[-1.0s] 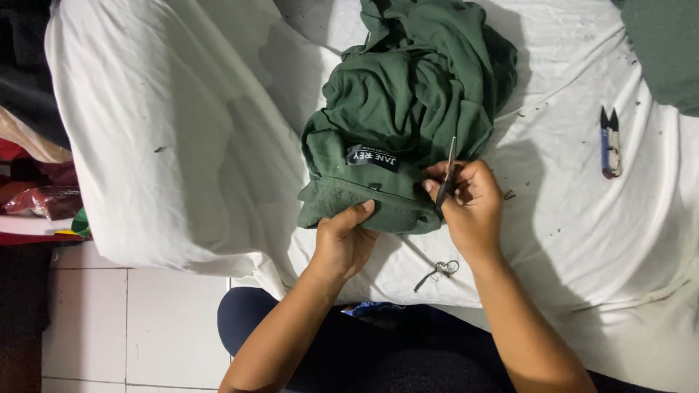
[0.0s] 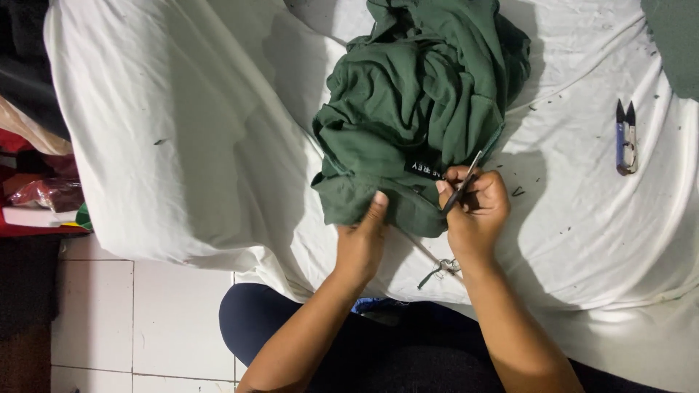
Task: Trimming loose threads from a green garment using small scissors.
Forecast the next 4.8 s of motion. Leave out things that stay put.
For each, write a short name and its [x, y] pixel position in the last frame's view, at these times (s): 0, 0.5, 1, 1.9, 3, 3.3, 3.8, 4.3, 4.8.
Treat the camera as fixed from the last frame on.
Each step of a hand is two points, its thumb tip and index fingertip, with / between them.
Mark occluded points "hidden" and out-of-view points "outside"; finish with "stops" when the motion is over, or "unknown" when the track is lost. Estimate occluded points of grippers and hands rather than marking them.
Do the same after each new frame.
green garment: [421, 115] [416, 111] [418, 111] [405, 112] [403, 112] [403, 111] [403, 112] [412, 109] [411, 104]
small black-handled scissors: [462, 184] [422, 195] [486, 180] [398, 174] [383, 186] [389, 184] [401, 178] [426, 153] [367, 191]
left hand: [380, 187]/[372, 174] [377, 196]/[369, 176] [371, 202]/[364, 182] [359, 185]/[367, 175] [345, 180]/[343, 175] [346, 183]/[346, 178] [357, 184]/[352, 178] [349, 193]/[354, 192] [370, 203]/[370, 224]
right hand: [439, 181]/[465, 192] [404, 178]/[432, 203] [441, 184]/[470, 190] [383, 176]/[406, 186] [366, 184]/[395, 195] [371, 183]/[399, 196] [374, 181]/[401, 191] [396, 162]/[415, 171] [369, 176]/[383, 203]

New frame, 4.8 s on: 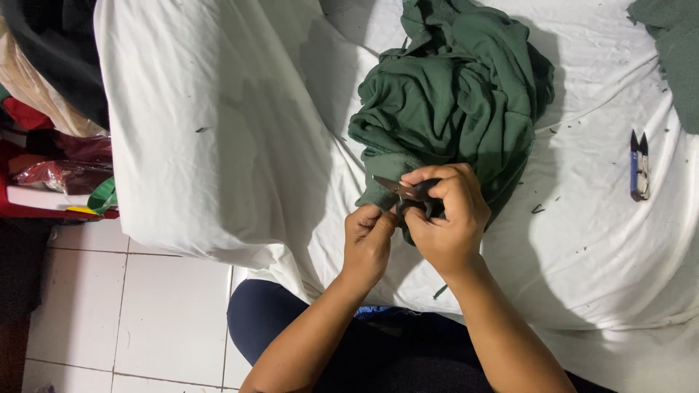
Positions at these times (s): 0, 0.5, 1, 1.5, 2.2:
small black-handled scissors: [408, 193] [460, 239] [451, 192] [423, 201] [431, 198]
left hand: [401, 207]/[400, 228] [384, 197]/[385, 200] [388, 190]/[384, 186] [389, 196]/[384, 188] [401, 197]/[391, 171]
right hand: [411, 179]/[426, 206] [422, 258]/[451, 256] [421, 196]/[444, 204] [414, 195]/[439, 214] [417, 199]/[443, 209]

